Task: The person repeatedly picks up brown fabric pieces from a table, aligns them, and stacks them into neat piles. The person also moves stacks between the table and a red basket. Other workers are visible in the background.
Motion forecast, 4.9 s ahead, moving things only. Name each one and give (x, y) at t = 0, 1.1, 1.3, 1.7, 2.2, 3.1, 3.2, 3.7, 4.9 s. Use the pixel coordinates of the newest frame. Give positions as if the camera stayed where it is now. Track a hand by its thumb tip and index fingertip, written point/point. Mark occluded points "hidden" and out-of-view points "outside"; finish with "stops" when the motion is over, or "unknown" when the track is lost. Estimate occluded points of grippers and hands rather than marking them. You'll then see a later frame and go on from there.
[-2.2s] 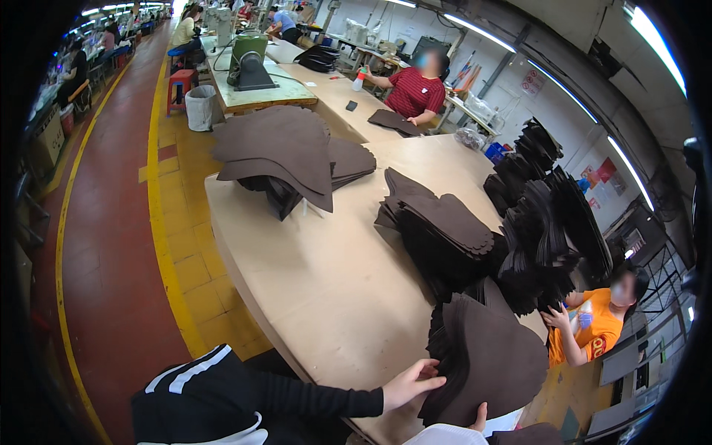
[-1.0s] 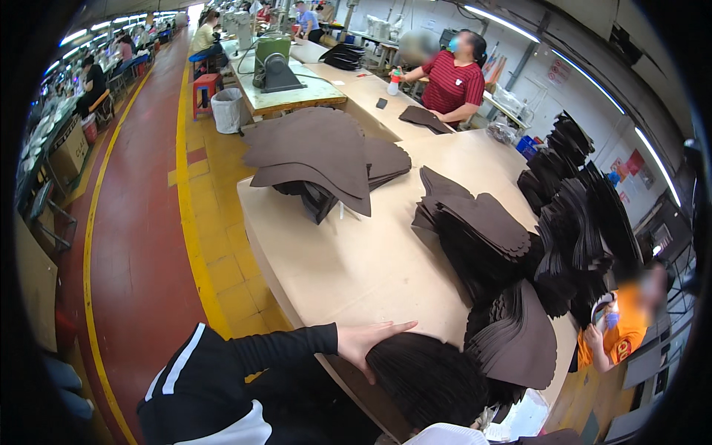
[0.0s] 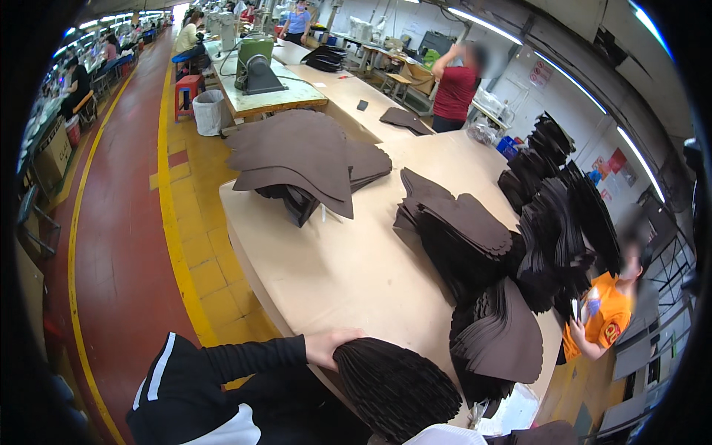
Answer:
stack of brown fabric pieces: (397, 386) (393, 370) stops
brown bell-shaped fabric piece: hidden (400, 364) (400, 364) (394, 368) (395, 361) (373, 297) (367, 284) stops
left hand: (354, 371)/(372, 343) (348, 347)/(357, 318) (341, 365)/(358, 334) (339, 362)/(338, 341) (340, 341)/(334, 332) (331, 272)/(327, 254) (378, 324)/(385, 302) outside/(445, 440) (347, 369)/(353, 334)
right hand: (466, 390)/(476, 383) (378, 418)/(395, 392) (364, 397)/(365, 369) (437, 338)/(435, 320) (361, 415)/(373, 380) (453, 402)/(474, 367) (483, 401)/(517, 361) (563, 401)/(567, 361) (398, 365)/(399, 340)

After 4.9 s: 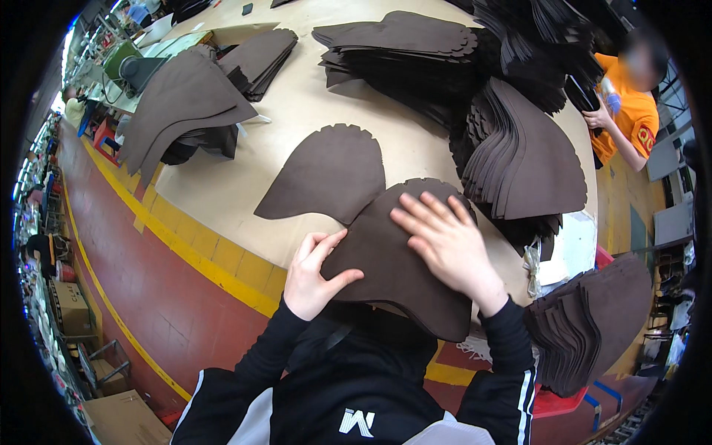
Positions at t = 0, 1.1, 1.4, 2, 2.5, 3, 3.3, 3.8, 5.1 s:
brown bell-shaped fabric piece: (406, 251) (410, 243) (409, 249) (310, 149) stops
left hand: (359, 274)/(343, 233) (356, 273)/(339, 244) (351, 262)/(335, 241) (254, 186)/(236, 158) (348, 273)/(341, 238) (343, 248)/(342, 223) (341, 249)/(342, 226) (339, 250)/(341, 227) (331, 248)/(334, 222)
right hand: (411, 242)/(397, 212) (394, 309)/(381, 276) (451, 224)/(449, 195) (400, 295)/(385, 264) (413, 258)/(408, 217) (427, 202)/(427, 168) (378, 308)/(379, 251) (357, 322)/(351, 256) (368, 264)/(350, 234)

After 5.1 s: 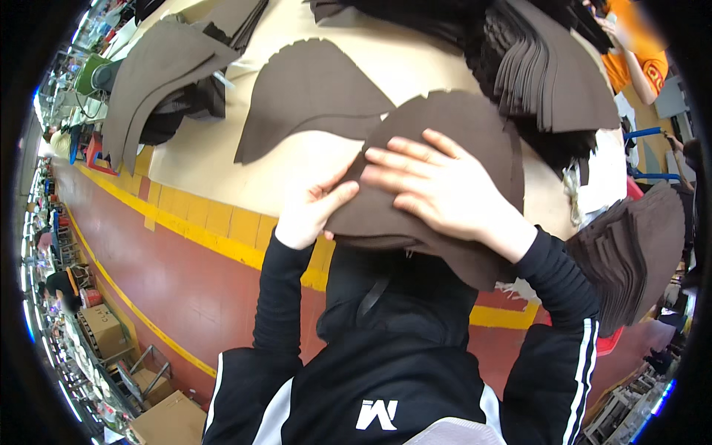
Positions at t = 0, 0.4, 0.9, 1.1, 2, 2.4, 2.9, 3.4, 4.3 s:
brown bell-shaped fabric piece: (434, 178) (413, 146) (346, 55) (346, 55) (346, 55) (346, 55) hidden hidden hidden
brown bell-shaped fabric piece: hidden hidden (444, 178) (444, 178) (443, 175) (436, 166) (350, 60) (345, 53) hidden
left hand: (351, 184)/(350, 155) (314, 170)/(308, 137) (284, 152)/(264, 102) (288, 139)/(275, 95) (376, 190)/(360, 158) (352, 182)/(347, 166) (257, 105)/(254, 90) (395, 207)/(372, 142) (387, 188)/(370, 131)
right hand: (399, 195)/(372, 162) (488, 133)/(478, 89) (430, 285)/(408, 245) (435, 262)/(421, 222) (511, 115)/(496, 103) (457, 249)/(445, 208) (482, 236)/(479, 191) (462, 129)/(445, 99) (445, 149)/(427, 116)

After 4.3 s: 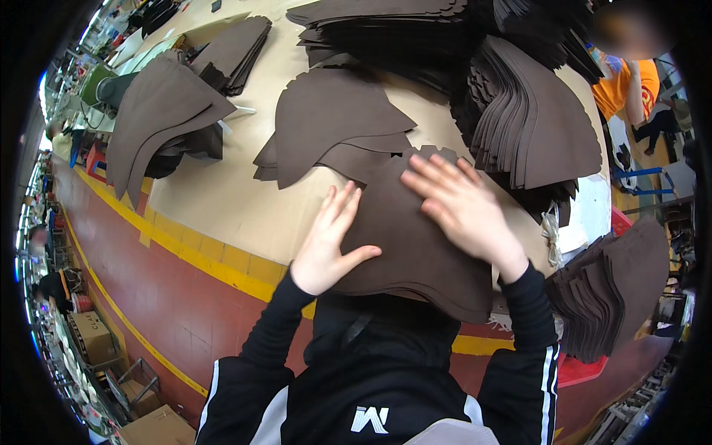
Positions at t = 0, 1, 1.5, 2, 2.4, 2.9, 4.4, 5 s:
brown bell-shaped fabric piece: (414, 231) (422, 228) (410, 212) (326, 108) (326, 108) hidden hidden hidden
brown bell-shaped fabric piece: hidden hidden hidden (410, 224) (411, 204) (334, 111) stops
left hand: (370, 243)/(356, 190) (380, 256)/(361, 194) (337, 201)/(327, 187) (321, 183)/(311, 151) (332, 198)/(326, 169) (375, 248)/(358, 196) (353, 218)/(354, 197) (342, 222)/(345, 212)
right hand: (425, 209)/(409, 177) (470, 174)/(459, 155) (465, 300)/(463, 270) (447, 191)/(436, 160) (467, 268)/(474, 233) (446, 184)/(434, 155) (395, 283)/(407, 218) (366, 353)/(342, 297)

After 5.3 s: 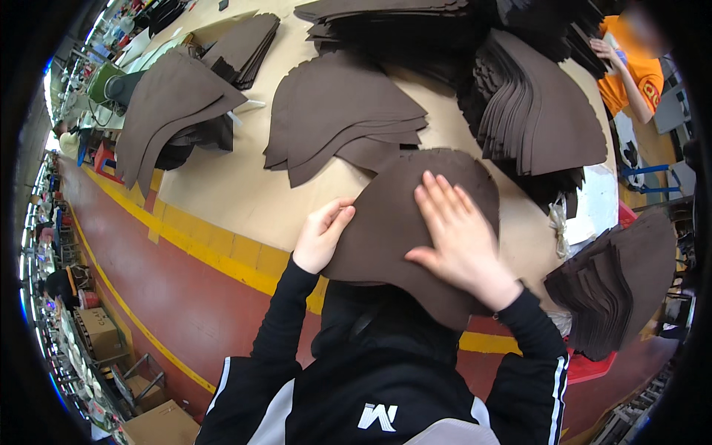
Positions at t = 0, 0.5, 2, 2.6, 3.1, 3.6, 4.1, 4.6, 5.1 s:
brown bell-shaped fabric piece: (412, 228) (296, 107) (164, 103) stops
brown bell-shaped fabric piece: hidden (415, 239) (427, 223) (397, 223) (421, 224) (414, 218) (168, 135) (196, 206) (418, 213)
left hand: (350, 211)/(355, 204) (206, 154)/(192, 130) (358, 238)/(360, 218) (333, 232)/(335, 207) (353, 226)/(352, 205) (344, 231)/(343, 208) (134, 170)/(133, 152) (139, 194)/(139, 157) (356, 225)/(352, 193)
right hand: (403, 276)/(407, 204) (461, 306)/(448, 284) (428, 367)/(397, 316) (446, 353)/(420, 304) (425, 162)/(413, 132) (449, 374)/(387, 339) (484, 294)/(469, 269) (470, 307)/(451, 264) (493, 256)/(500, 212)

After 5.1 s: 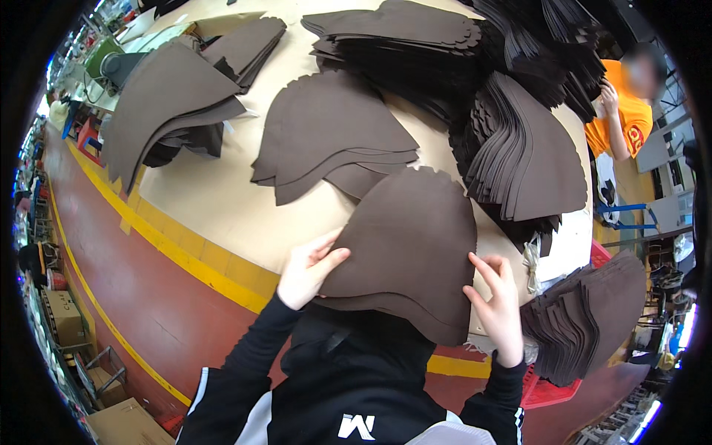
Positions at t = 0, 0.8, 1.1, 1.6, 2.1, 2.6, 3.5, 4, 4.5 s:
brown bell-shaped fabric piece: (406, 245) (397, 250) (397, 249) (373, 197) (338, 128) (338, 128) hidden hidden hidden
brown bell-shaped fabric piece: (406, 261) (406, 261) (406, 261) (406, 261) (406, 261) (407, 260) (341, 122) (341, 122) hidden
brown bell-shaped fabric piece: hidden hidden hidden hidden hidden hidden (408, 252) (389, 201) (335, 127)
left hand: (343, 249)/(341, 216) (338, 252)/(343, 225) (335, 251)/(338, 226) (290, 192)/(294, 173) (347, 259)/(335, 216) (343, 259)/(344, 232) (362, 279)/(342, 234) (304, 193)/(299, 172) (360, 275)/(342, 234)
right hand: (470, 290)/(482, 251) (416, 245)/(421, 197) (392, 238)/(380, 205) (472, 249)/(478, 219) (406, 254)/(390, 226) (438, 231)/(462, 190) (458, 197)/(451, 182) (455, 295)/(460, 266) (423, 223)/(416, 192)

